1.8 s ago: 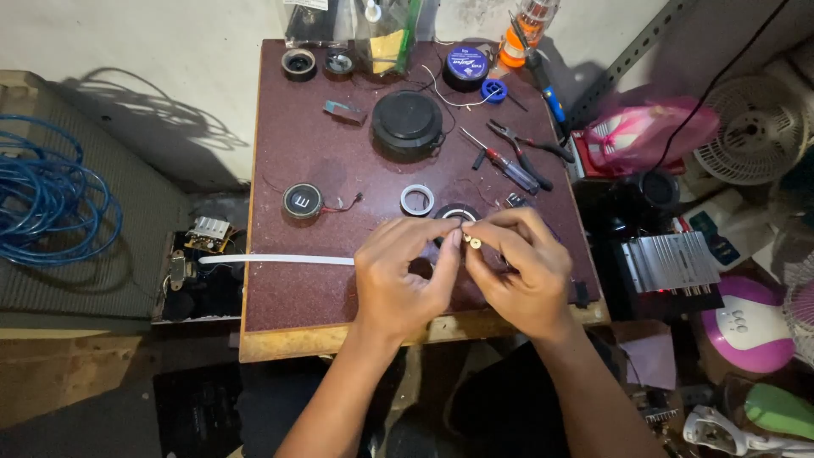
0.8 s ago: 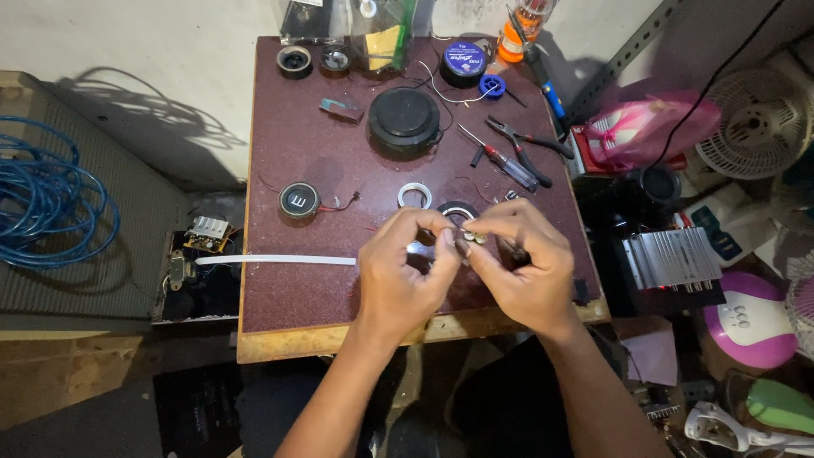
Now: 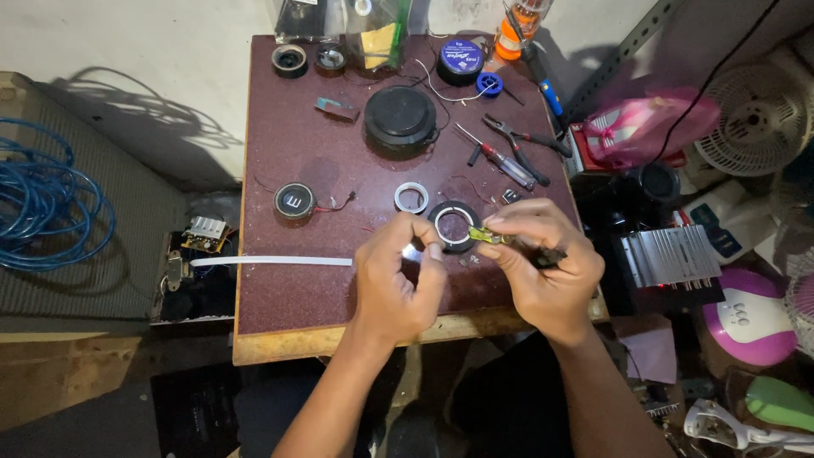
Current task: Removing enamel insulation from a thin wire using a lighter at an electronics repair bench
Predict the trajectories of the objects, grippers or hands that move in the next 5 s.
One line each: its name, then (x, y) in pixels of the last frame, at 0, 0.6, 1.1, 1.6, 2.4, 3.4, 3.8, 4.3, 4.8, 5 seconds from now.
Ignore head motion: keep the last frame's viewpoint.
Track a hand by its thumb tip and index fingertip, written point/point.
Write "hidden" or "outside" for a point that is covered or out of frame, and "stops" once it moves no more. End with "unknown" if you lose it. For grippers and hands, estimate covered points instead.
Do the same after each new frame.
green battery pack with thin wires: (485, 235) (486, 234) (483, 232) (481, 228) (475, 227) (479, 228) (480, 225) (470, 221) (465, 221) (463, 221)
slim metal utility knife: (548, 257) (546, 258) (536, 258) (537, 248) (533, 249) (513, 256) (516, 252) (519, 246) (515, 241) (510, 240)
left hand: (433, 246)/(435, 252) (457, 246)/(464, 238) (468, 238)/(470, 221) (474, 246)/(480, 221) (454, 231)/(451, 202) (458, 237)/(450, 205) (454, 228)/(460, 220) (447, 222)/(452, 219) stops
right hand: (482, 236)/(490, 224) (479, 238)/(489, 227) (470, 233)/(478, 215) (475, 230)/(493, 197) (462, 228)/(478, 209) (479, 219)/(474, 221) (473, 220)/(476, 221) (463, 219)/(474, 212) (459, 222)/(471, 213) (461, 227)/(467, 215)

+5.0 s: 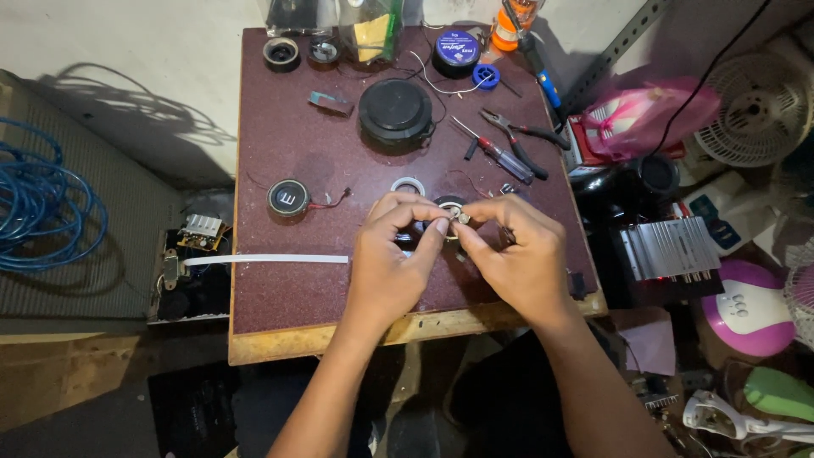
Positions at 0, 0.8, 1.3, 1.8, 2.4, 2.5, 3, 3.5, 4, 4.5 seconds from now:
slim metal utility knife: (507, 235) hidden hidden hidden hidden hidden hidden hidden hidden (472, 247)
left hand: (443, 223)/(448, 218) (434, 216)/(439, 217) (423, 222)/(437, 221) (453, 237)/(462, 233) (451, 229)/(459, 226) (446, 229)/(454, 226) (442, 227)/(449, 223) stops
right hand: (458, 222)/(463, 210) (457, 216)/(462, 208) (470, 215)/(468, 215) (475, 214)/(473, 213) (463, 224)/(470, 217) (461, 227)/(470, 221) (465, 234)/(468, 216) (459, 234)/(461, 219) (467, 223)/(461, 199) (474, 247)/(468, 224)

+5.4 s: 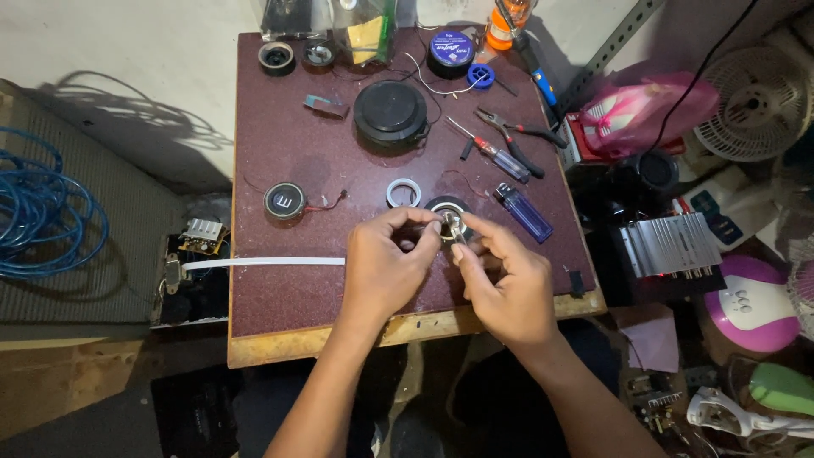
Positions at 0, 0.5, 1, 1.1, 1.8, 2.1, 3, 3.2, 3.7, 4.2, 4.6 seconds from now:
slim metal utility knife: (466, 247) (464, 247) (462, 248) (462, 248) (459, 248) (459, 247) (488, 266) (485, 261) (490, 235) (517, 224) (543, 213)
left hand: (434, 228)/(439, 223) (437, 228)/(442, 223) (438, 227)/(445, 222) (437, 228)/(443, 222) (436, 227)/(442, 221) (436, 226)/(444, 221) (436, 234)/(445, 228) (439, 239)/(450, 233) (439, 235)/(447, 224) (437, 237)/(437, 200) (466, 254)/(465, 214)
right hand: (462, 248)/(463, 216) (463, 247)/(456, 224) (460, 247)/(453, 226) (461, 248)/(454, 226) (461, 247)/(457, 224) (461, 249)/(457, 225) (481, 234)/(477, 211) (469, 239)/(469, 217) (456, 237)/(457, 219) (466, 216)/(475, 207) (482, 216)/(482, 214)

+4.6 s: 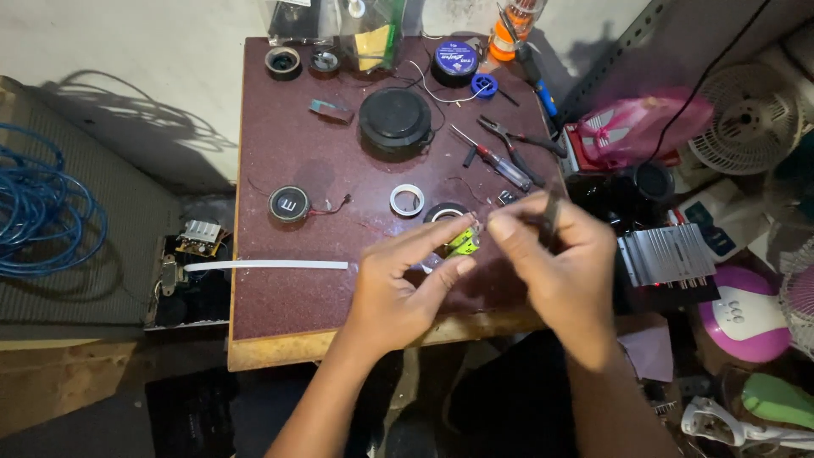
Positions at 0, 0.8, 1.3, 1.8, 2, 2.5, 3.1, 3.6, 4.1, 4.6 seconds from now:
green battery pack with thin wires: (463, 242) (458, 246) (458, 247) (457, 245) (454, 244) (440, 240) (439, 239) (441, 240) (427, 240) (420, 244)
slim metal utility knife: (549, 221) (531, 222) (527, 223) (530, 224) (531, 225) (530, 228) (528, 230) (530, 227) (518, 230) (520, 229)
left hand: (473, 261)/(473, 221) (463, 262)/(467, 222) (462, 261)/(469, 224) (463, 260)/(467, 224) (462, 258)/(465, 223) (456, 250)/(447, 214) (456, 249)/(444, 213) (453, 250)/(447, 213) (438, 240)/(456, 229) (441, 242)/(448, 223)
right hand: (489, 223)/(489, 221) (499, 207)/(495, 215) (497, 210)/(494, 218) (499, 214)/(496, 222) (501, 217)/(495, 223) (495, 222)/(486, 226) (490, 229)/(484, 233) (494, 222)/(491, 228) (481, 216)/(479, 219) (480, 214)/(471, 211)

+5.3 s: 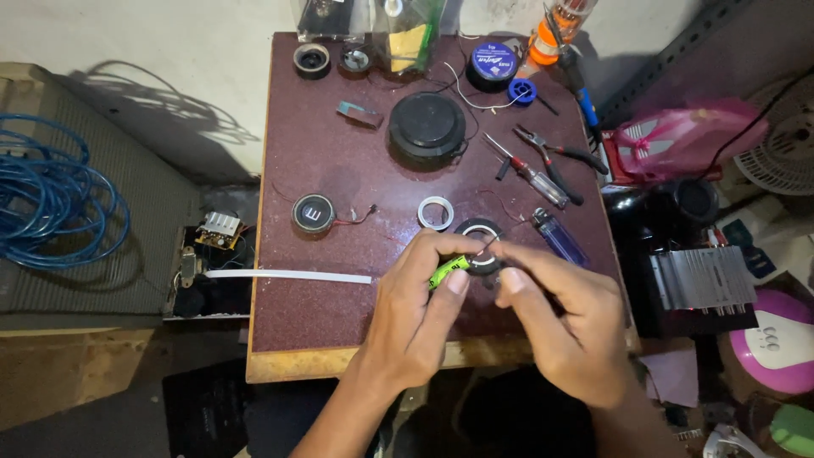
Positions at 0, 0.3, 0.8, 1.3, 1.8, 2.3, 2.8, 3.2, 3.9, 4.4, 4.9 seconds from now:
green battery pack with thin wires: (448, 270) (451, 269) (454, 271) (455, 271) (454, 272) (457, 270) (455, 272) (454, 271) (459, 274) (486, 269) (483, 254)
slim metal utility knife: (513, 261) (492, 261) (491, 258) (491, 259) (492, 259) (500, 256) (497, 255) (495, 256) (561, 260) (567, 280) hidden
left hand: (456, 274)/(479, 249) (457, 273)/(479, 251) (466, 276)/(479, 251) (468, 276)/(482, 251) (466, 274)/(484, 252) (470, 274)/(488, 254) (467, 274)/(484, 252) (467, 272)/(484, 251) (470, 275)/(496, 253) (497, 283)/(505, 250) (487, 261)/(463, 252)
right hand: (513, 275)/(493, 246) (503, 269)/(501, 271) (503, 269)/(500, 260) (499, 268)/(501, 263) (498, 270)/(503, 265) (506, 266)/(507, 261) (503, 267)/(505, 265) (500, 267)/(503, 267) (530, 247)/(514, 256) (524, 246)/(511, 251) (491, 266)/(482, 243)

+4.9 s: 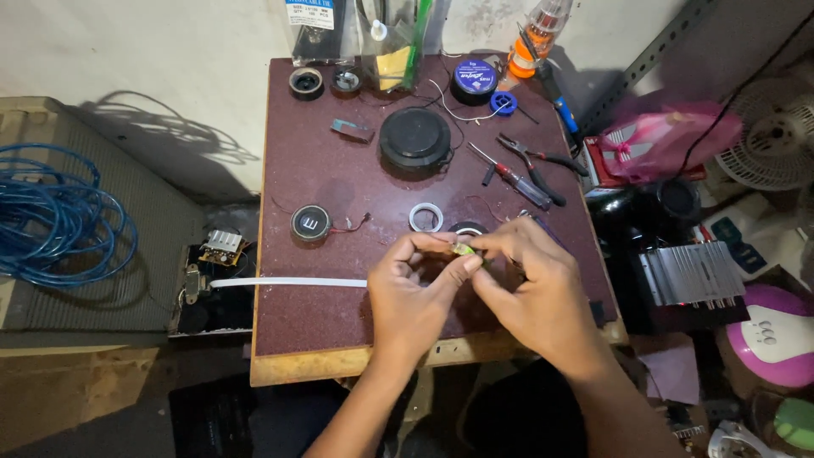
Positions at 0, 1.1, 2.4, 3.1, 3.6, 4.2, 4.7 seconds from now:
slim metal utility knife: hidden hidden (507, 278) (475, 283) (464, 283) (475, 291) (472, 295)
left hand: (473, 258)/(450, 251) (455, 287)/(463, 277) (441, 274)/(452, 265) stops
right hand: (476, 262)/(466, 241) (480, 252)/(468, 257) (502, 251)/(484, 235) (471, 287)/(473, 269) (466, 285)/(466, 271) (463, 286)/(466, 272) (459, 287)/(462, 276)

